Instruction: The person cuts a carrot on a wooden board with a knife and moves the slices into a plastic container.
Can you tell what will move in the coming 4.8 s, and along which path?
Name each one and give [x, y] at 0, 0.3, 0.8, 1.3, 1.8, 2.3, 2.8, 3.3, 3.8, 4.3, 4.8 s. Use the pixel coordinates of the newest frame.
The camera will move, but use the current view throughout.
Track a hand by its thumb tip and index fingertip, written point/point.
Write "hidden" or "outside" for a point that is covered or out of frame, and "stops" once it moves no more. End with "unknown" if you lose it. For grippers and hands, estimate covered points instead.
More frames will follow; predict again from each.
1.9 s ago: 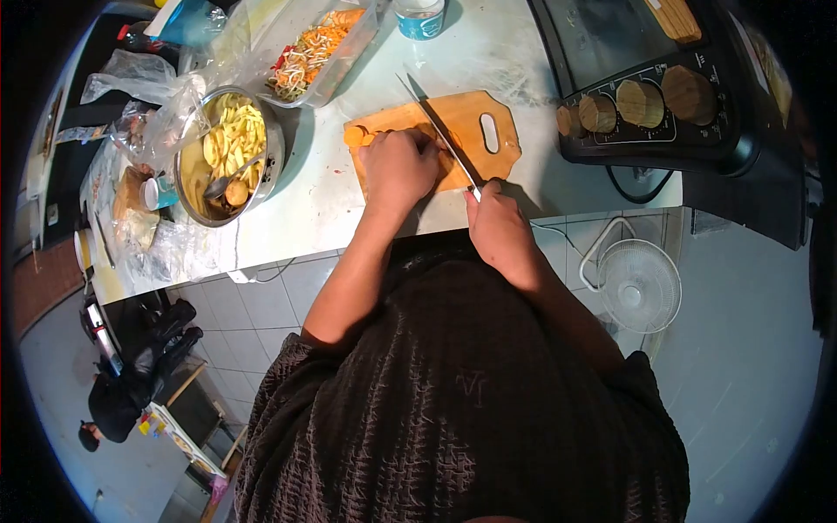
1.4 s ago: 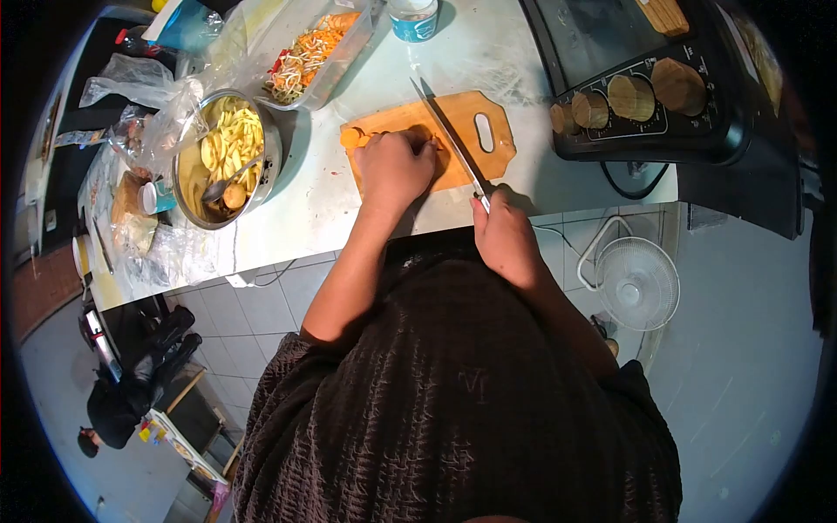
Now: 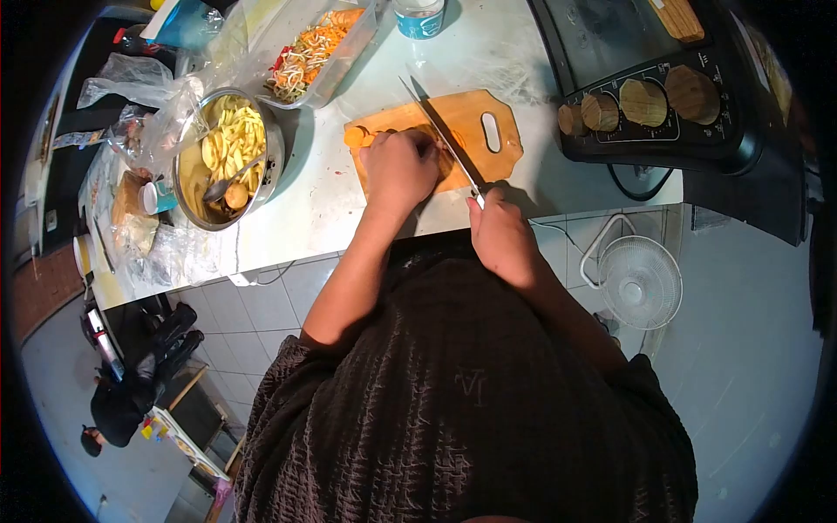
kitchen knife with white handle: [450, 150] [447, 146] [466, 157] [468, 156] [461, 157] [457, 156] [459, 158] [463, 155] [467, 172] [496, 155] [477, 163]
left hand: [437, 141]/[425, 142] [437, 145]/[429, 146] [440, 141]/[429, 144] [438, 139]/[424, 142] [439, 140]/[426, 144] [439, 138]/[425, 141] [439, 138]/[423, 141] [429, 146]/[427, 140] [449, 165]/[455, 143] [431, 150]/[425, 139] [424, 158]/[426, 141]
right hand: [469, 198]/[489, 205] [467, 193]/[487, 199] [487, 201]/[504, 207] [484, 203]/[502, 210] [481, 203]/[499, 213] [478, 203]/[497, 211] [482, 203]/[501, 209] [494, 202]/[512, 206] [491, 202]/[510, 203] [515, 190]/[523, 206] [506, 198]/[515, 213]

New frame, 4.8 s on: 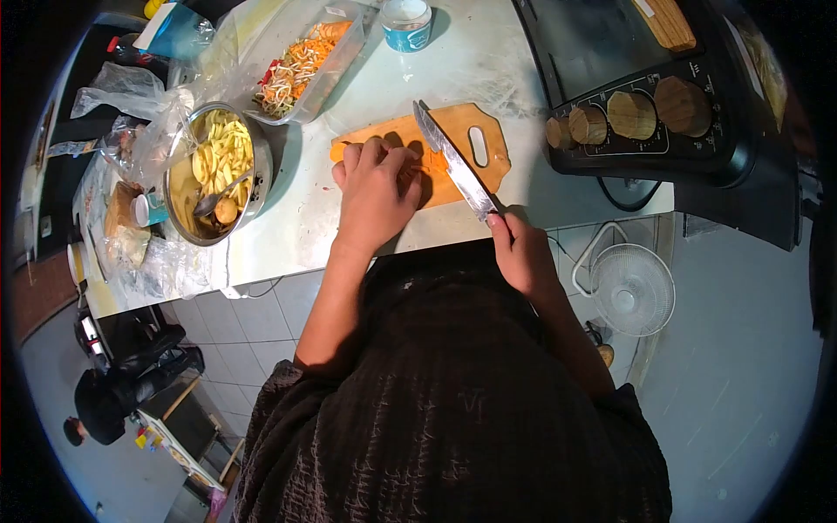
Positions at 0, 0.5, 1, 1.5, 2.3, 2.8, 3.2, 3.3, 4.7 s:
kitchen knife with white handle: [464, 178] [447, 196] [443, 195] [439, 196] [440, 204] [442, 203] [450, 161] [437, 136] [473, 107]
bunch of carrot slices cut into strips: [433, 160] [418, 177] [416, 177] [417, 177] [418, 184] [418, 183] [412, 130] [390, 97] [314, 46]
left hand: [411, 174]/[413, 157] [400, 185]/[397, 176] [405, 192]/[399, 179] [413, 193]/[406, 178] [405, 198]/[398, 185] [387, 186]/[383, 172] [346, 180]/[343, 168] [339, 183]/[336, 172] [404, 172]/[401, 165]
right hand: [493, 213]/[503, 228] [478, 227]/[491, 241] [475, 227]/[487, 243] [472, 230]/[480, 241] [476, 237]/[485, 249] [479, 233]/[488, 254] [490, 192]/[492, 221] [477, 162]/[479, 194] [506, 154]/[501, 136]

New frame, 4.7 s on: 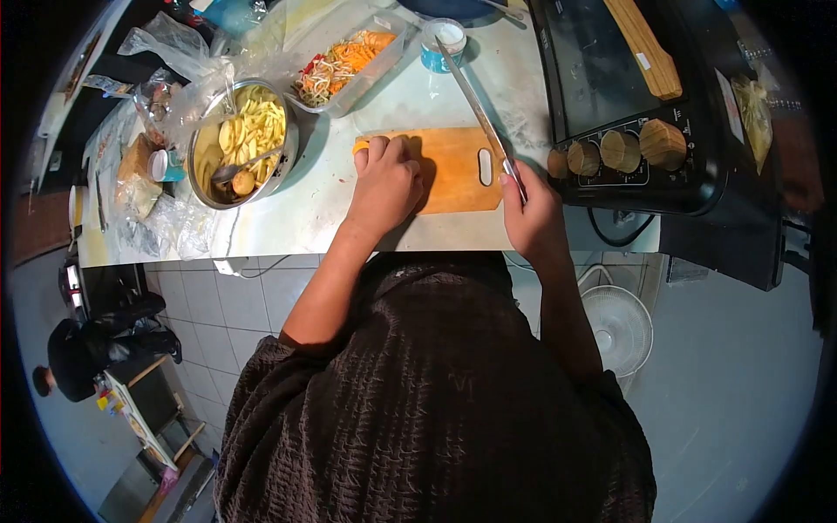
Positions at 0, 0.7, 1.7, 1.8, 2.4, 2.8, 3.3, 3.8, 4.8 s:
kitchen knife with white handle: [488, 129] [478, 145] [488, 175] [485, 179] [456, 188] [455, 189] [452, 189] [449, 185] [462, 193]
left hand: [417, 177]/[415, 171] [352, 108]/[350, 85] [420, 155]/[421, 145] [432, 161]/[436, 149] [413, 149]/[405, 145] [424, 144]/[411, 145] [428, 143]/[417, 147] [430, 138]/[415, 141] [431, 177]/[420, 154]
right hand: [510, 174]/[508, 159] [501, 195]/[504, 184] [497, 222]/[508, 241] [496, 227]/[507, 246] [478, 230]/[490, 239] [479, 229]/[492, 239] [469, 234]/[487, 240] [464, 231]/[482, 236] [477, 239]/[494, 245]

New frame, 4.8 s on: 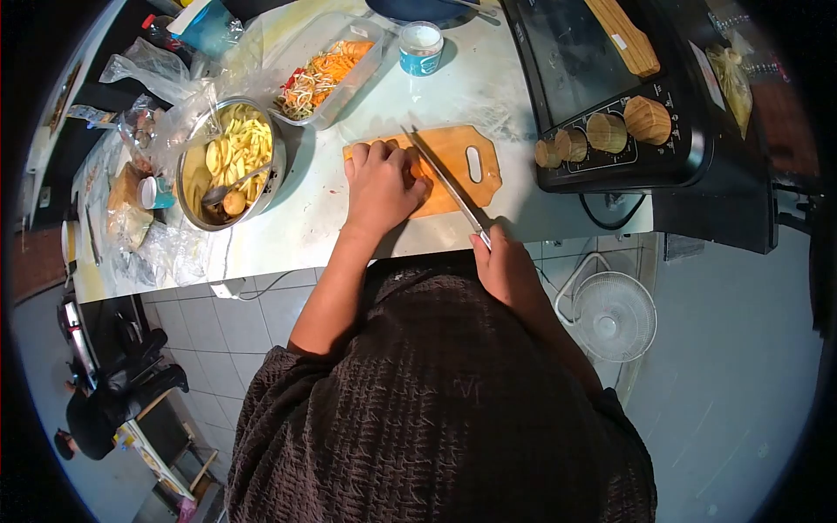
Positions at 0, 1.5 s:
small stack of round carrot slices: [420, 169] [443, 176]
left hand: [421, 179]/[408, 157] [438, 175]/[423, 177]

